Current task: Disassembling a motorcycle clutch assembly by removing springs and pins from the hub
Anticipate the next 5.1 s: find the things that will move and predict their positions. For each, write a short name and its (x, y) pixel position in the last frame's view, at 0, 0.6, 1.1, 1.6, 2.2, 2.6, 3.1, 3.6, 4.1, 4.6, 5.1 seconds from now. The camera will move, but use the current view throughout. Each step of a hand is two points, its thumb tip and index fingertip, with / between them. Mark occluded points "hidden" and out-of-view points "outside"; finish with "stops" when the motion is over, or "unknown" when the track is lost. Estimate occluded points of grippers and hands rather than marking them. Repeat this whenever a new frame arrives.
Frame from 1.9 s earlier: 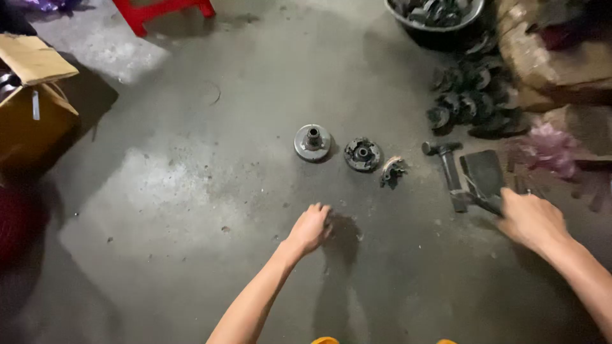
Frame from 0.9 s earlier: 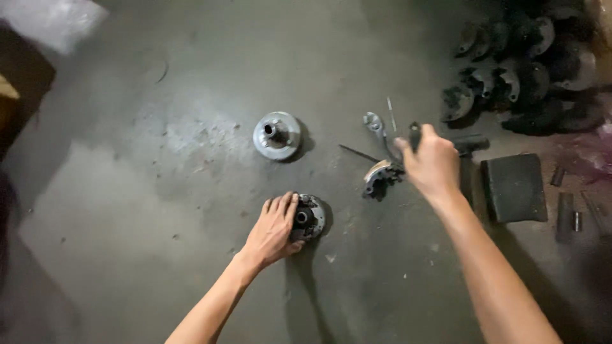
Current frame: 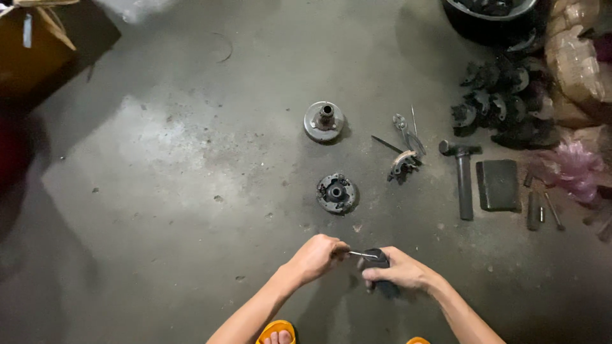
round clutch hub plate: (337, 193) (337, 205) (339, 206) (340, 209) (345, 208) (338, 201) (341, 207) (347, 207) (342, 204) (343, 203) (345, 201)
ring of clutch shoes: (337, 193) (339, 205) (341, 206) (341, 209) (346, 208) (338, 200) (341, 207) (347, 207) (343, 204) (344, 203) (347, 200)
pry tool with thick dark cylindrical handle: (375, 263) (382, 239) (369, 238) (398, 221) (370, 227) (411, 239) (394, 231) (377, 223) (370, 230) (400, 222) (388, 224)
left hand: (340, 259)/(345, 255) (341, 229)/(326, 182) (342, 230)/(328, 187) (344, 231)/(333, 199) (347, 229)/(335, 203) (345, 218)/(345, 220) (303, 200)/(304, 194) (337, 233)/(351, 186) (339, 228)/(332, 184) (338, 228)/(334, 184) (350, 222)/(338, 197)
right hand: (366, 275)/(363, 274) (376, 239)/(370, 230) (362, 236)/(355, 225) (366, 234)/(356, 227) (364, 230)/(363, 228) (376, 222)/(376, 217) (380, 224)/(381, 230) (374, 224)/(379, 218) (366, 229)/(361, 220) (365, 231)/(361, 222) (367, 226)/(360, 221)

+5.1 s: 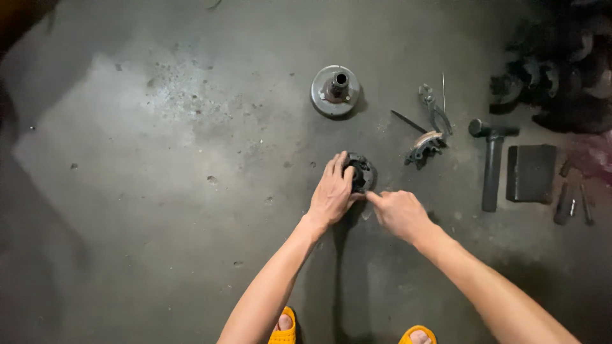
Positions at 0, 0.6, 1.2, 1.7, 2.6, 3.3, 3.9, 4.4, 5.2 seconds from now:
ring of clutch shoes: (359, 174) (356, 166) (359, 176) (360, 170) (361, 174) (359, 172) (347, 168) (353, 167) (353, 170)
metal hammer: (492, 162) (492, 162) (492, 162) (492, 162) (492, 162) (492, 162) (492, 162) (511, 151) (386, 190)
pry tool with thick dark cylindrical handle: (404, 205) (391, 208) (393, 207) (388, 208) (418, 200) stops
left hand: (360, 198)/(349, 171) (365, 188)/(360, 186) (315, 178)/(312, 165) (334, 197)/(356, 153) (356, 199)/(354, 171) (364, 193)/(356, 188) (340, 198)/(343, 193) (334, 174)/(319, 140) (364, 193)/(346, 144)
right hand: (379, 204)/(371, 198) (389, 210)/(391, 205) (393, 210)/(393, 215) (385, 210)/(386, 205) (376, 206)/(371, 193) (372, 200)/(368, 200) (438, 176)/(448, 169) (495, 174)/(495, 177) (377, 213)/(382, 179)

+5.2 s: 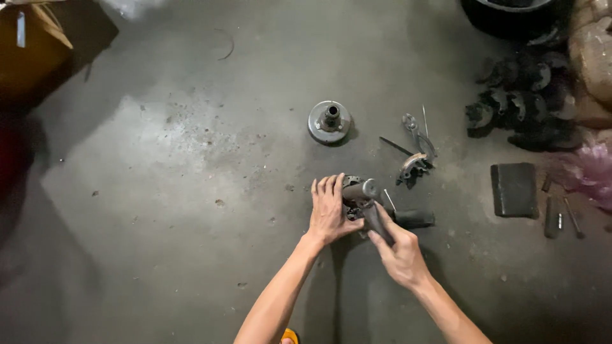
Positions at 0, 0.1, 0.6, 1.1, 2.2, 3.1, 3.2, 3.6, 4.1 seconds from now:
round clutch hub plate: (350, 199) (350, 198) (349, 199) (349, 201) (360, 202) (357, 203) (356, 205) (368, 204) (351, 207)
ring of clutch shoes: (350, 199) (350, 198) (349, 199) (349, 201) (361, 202) (357, 203) (356, 205) (368, 202) (350, 206)
metal hammer: (373, 212) (369, 210) (371, 212) (370, 211) (469, 200) (468, 215) stops
left hand: (362, 220)/(341, 175) (363, 223)/(342, 175) (360, 222)/(341, 173) (360, 224)/(343, 176) (365, 230)/(345, 176) (342, 196)/(333, 197) (342, 198)/(333, 197) (293, 187)/(296, 185) (315, 205)/(309, 191)
right hand: (374, 238)/(376, 205) (370, 234)/(371, 203) (371, 235)/(371, 206) (372, 235)/(371, 206) (460, 217)/(472, 208) (370, 192)/(371, 186) (367, 195)/(372, 190) (321, 182)/(317, 181) (352, 204)/(345, 183)

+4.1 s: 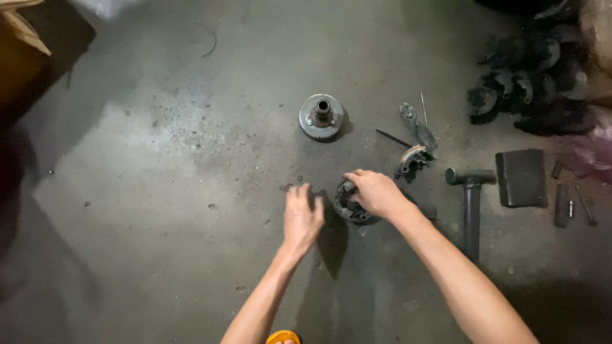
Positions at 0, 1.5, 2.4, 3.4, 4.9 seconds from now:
round clutch hub plate: (355, 203) (363, 191) stops
ring of clutch shoes: (354, 202) (313, 223) (302, 220) (308, 237) (317, 250)
left hand: (317, 203)/(311, 188) (299, 225)/(295, 223) (292, 223)/(287, 220) (304, 231)/(303, 230) (310, 249)/(305, 237)
right hand: (356, 199)/(348, 178) (323, 214)/(321, 207) (330, 196)/(331, 198) (319, 233)/(314, 220) (332, 243)/(325, 235)

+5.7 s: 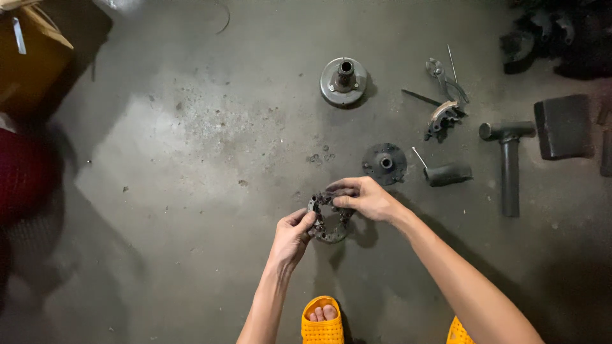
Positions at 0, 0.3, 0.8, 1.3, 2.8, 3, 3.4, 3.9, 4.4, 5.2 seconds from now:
ring of clutch shoes: (330, 218) (302, 193) (303, 191) (279, 188) (279, 202) (265, 180) (287, 176) (296, 174) (306, 188) (316, 206)
thin silver pick: (451, 61) (451, 61) (451, 61) (451, 61) hidden hidden (323, 160) (317, 185) (340, 188) (347, 196)
left hand: (316, 214)/(317, 210) (282, 195)/(272, 189) (284, 205)/(268, 200) (272, 206)/(267, 205) (265, 203)/(262, 192) (242, 171)/(234, 157) (278, 191)/(271, 198) (295, 189)/(296, 190) (308, 206)/(302, 201) (310, 223)/(309, 212)
right hand: (334, 201)/(329, 187) (341, 171)/(347, 145) (535, 117)/(530, 108) (484, 122)/(484, 122) unknown

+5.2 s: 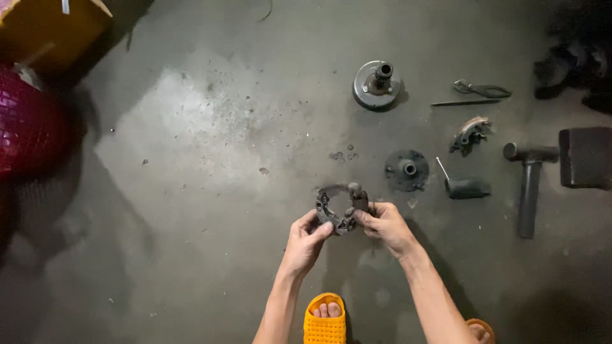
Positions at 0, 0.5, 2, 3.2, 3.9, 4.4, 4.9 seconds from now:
ring of clutch shoes: (340, 207) (339, 204) (348, 171) (334, 184) (340, 196) (340, 192) (343, 190)
thin silver pick: (373, 202) (379, 208) (410, 223) hidden hidden hidden hidden
left hand: (334, 224)/(333, 212) (338, 221)/(333, 211) (320, 168)/(338, 157) (317, 188)/(318, 179) (327, 195)/(331, 182) (327, 200)/(332, 186) (323, 192)/(327, 180)
right hand: (353, 211)/(357, 217) (346, 215)/(352, 224) (355, 175)/(352, 163) (363, 173)/(361, 165) (348, 203)/(360, 197) (353, 200)/(367, 198) (353, 205)/(355, 195)

